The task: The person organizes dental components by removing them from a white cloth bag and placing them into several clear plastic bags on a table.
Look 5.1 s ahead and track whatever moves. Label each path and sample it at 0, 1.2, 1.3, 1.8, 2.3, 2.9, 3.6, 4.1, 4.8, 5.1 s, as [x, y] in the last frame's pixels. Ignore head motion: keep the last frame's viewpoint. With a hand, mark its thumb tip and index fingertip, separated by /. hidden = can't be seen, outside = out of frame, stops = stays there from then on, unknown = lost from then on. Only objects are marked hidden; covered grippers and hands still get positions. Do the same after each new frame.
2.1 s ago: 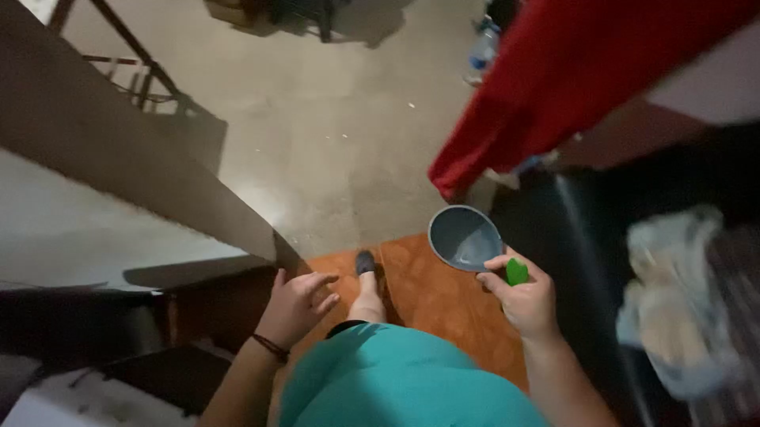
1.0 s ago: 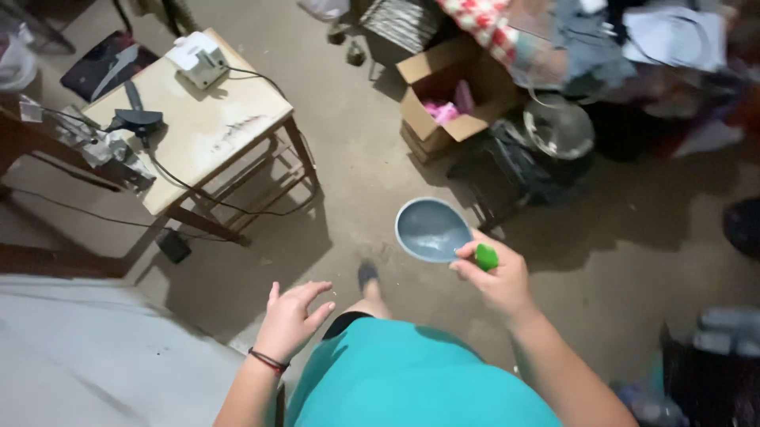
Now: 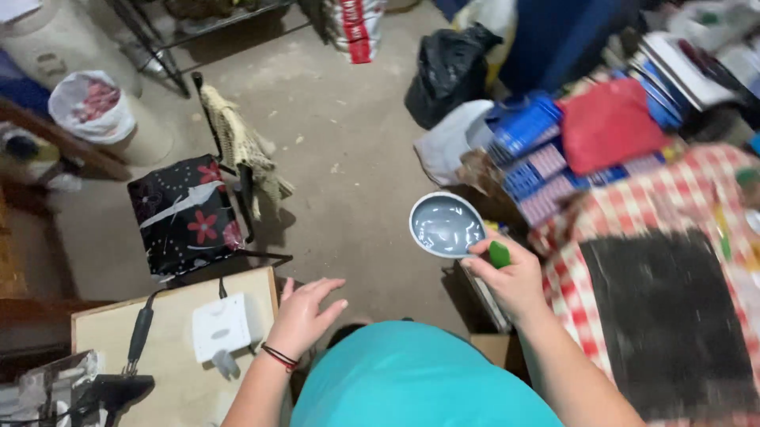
gray-blue bowl: [446, 224] outside outside outside outside outside outside outside hidden hidden
green plastic utensil: [499, 254] outside outside outside outside outside outside outside outside hidden
left hand: [345, 302]/[344, 283] outside outside outside outside outside outside outside [254, 85]/[259, 105] [282, 170]/[298, 188]
right hand: [462, 259]/[474, 246] outside outside outside outside outside outside outside outside [205, 4]/[175, 10]

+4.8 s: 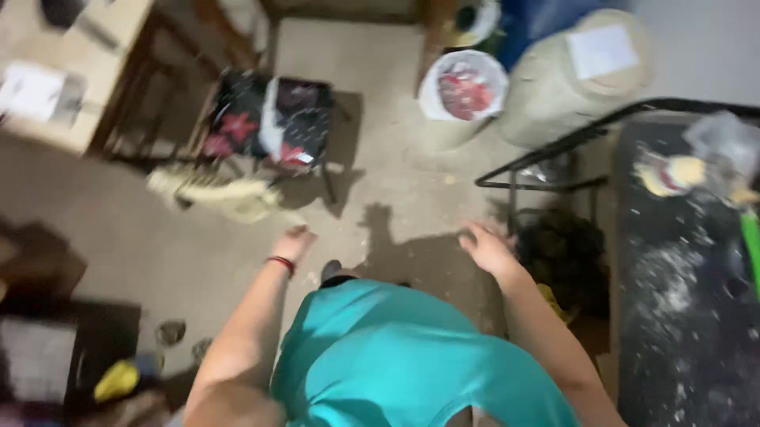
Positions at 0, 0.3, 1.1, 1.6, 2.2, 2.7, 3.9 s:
pale yellow rag: [220, 193] [220, 193] [134, 236] [110, 200] [118, 197] [38, 188] [179, 199]
left hand: [320, 234]/[310, 228] [195, 209]/[181, 215] [157, 229]/[164, 219] [79, 151]/[70, 126] [39, 191]/[120, 164] [34, 188]/[60, 180] [163, 236]/[166, 227]
right hand: [459, 239]/[465, 222] [390, 229]/[385, 190] [185, 254]/[196, 255] [157, 227]/[161, 231] [204, 169]/[198, 174] [84, 221]/[72, 226] [231, 134]/[238, 129]

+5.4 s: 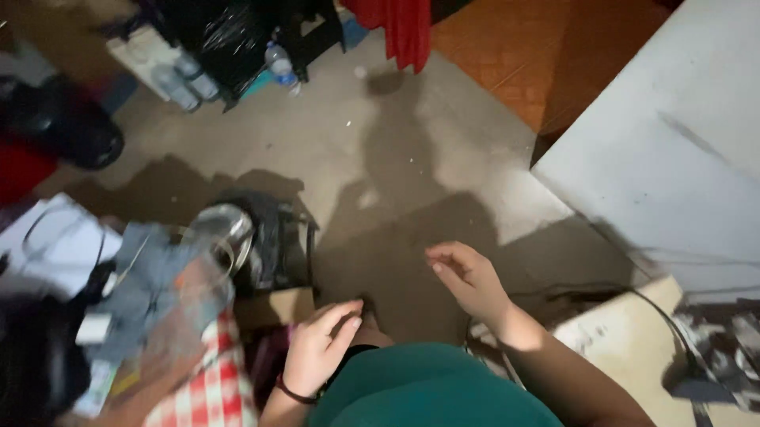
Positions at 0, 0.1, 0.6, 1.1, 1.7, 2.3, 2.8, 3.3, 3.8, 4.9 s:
left hand: [355, 319]/[360, 306] [346, 264]/[352, 259] [422, 57]/[427, 66] outside outside outside outside outside outside outside
right hand: [437, 265]/[427, 255] [443, 222]/[435, 219] [512, 106]/[511, 106] outside outside outside outside outside outside outside

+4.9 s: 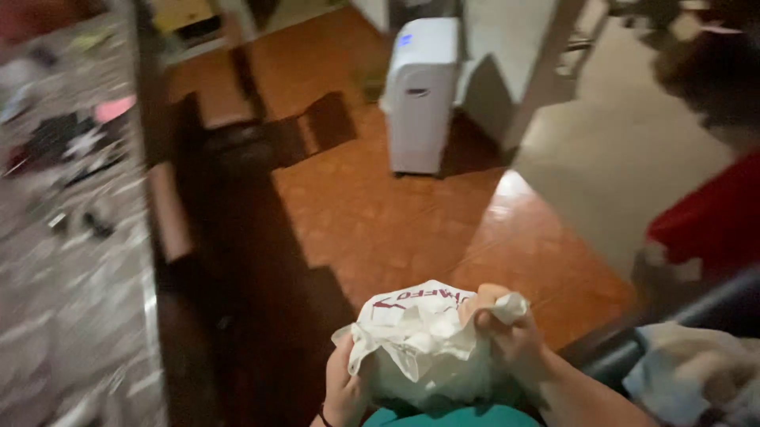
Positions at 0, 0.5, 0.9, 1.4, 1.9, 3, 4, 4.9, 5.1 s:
white cloth tote bag: [422, 338] [522, 187] [593, 105] [741, 21] outside outside outside outside outside
left hand: [370, 344]/[380, 332] [504, 165]/[505, 157] [591, 55]/[588, 70] outside outside outside outside outside outside
right hand: [481, 316]/[485, 326] [608, 135]/[595, 163] [696, 49]/[667, 93] outside outside outside outside outside outside

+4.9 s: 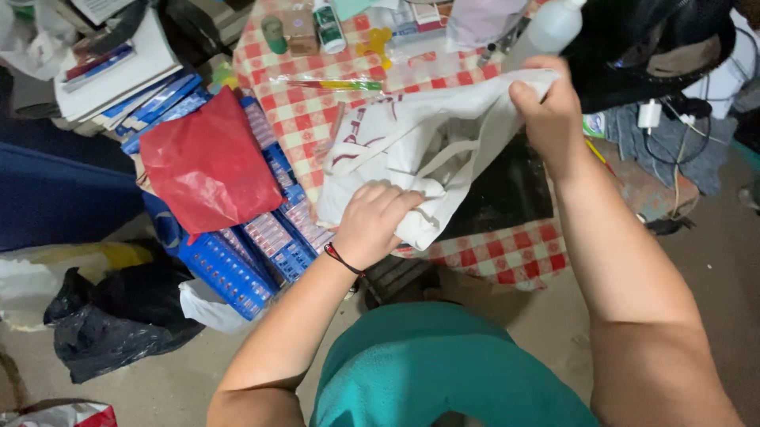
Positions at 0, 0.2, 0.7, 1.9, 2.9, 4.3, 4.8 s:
white cloth tote bag: [416, 154] [414, 163] [422, 175] [416, 161] [405, 163] [405, 163] [420, 159]
left hand: [398, 215]/[419, 200] [441, 272]/[426, 228] [437, 222]/[414, 222] [367, 197]/[357, 154] [292, 148]/[289, 165] [460, 205]/[454, 198] [437, 216]/[418, 217]
right hand: [518, 88]/[526, 66] [488, 147]/[509, 99] [487, 256]/[496, 245] [452, 142]/[425, 78] [390, 175]/[379, 153] [526, 156]/[539, 146] [509, 150]/[496, 136]

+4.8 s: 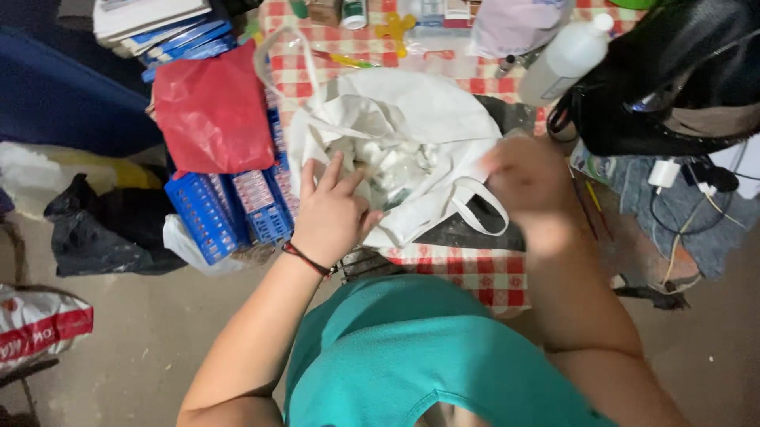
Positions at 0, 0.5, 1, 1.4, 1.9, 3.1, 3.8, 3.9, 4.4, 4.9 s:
knotted clear bag of white and mint pieces: hidden [376, 138] [483, 121] [556, 191] [519, 186] [496, 210] [543, 204] [551, 214] [540, 255] [559, 248]
small knotted clear bag of pale pieces: hidden hidden hidden hidden [598, 216] [598, 248] [597, 241] [597, 240] hidden hidden
left hand: [381, 212]/[365, 209] [346, 173]/[331, 96] [367, 173]/[358, 120] [523, 237]/[549, 152] [488, 157]/[505, 155] [483, 209]/[480, 192] [523, 251]/[527, 198] [524, 257]/[542, 217] [478, 304]/[486, 281] [383, 186]/[367, 173]
right hand: [482, 169]/[473, 150] [399, 123]/[392, 116] [599, 25]/[579, 42] [669, 78]/[666, 81] [725, 141]/[643, 130] [729, 128]/[658, 157] [565, 221]/[585, 207] [565, 245]/[535, 216] [550, 250]/[563, 246] [412, 185]/[394, 179]

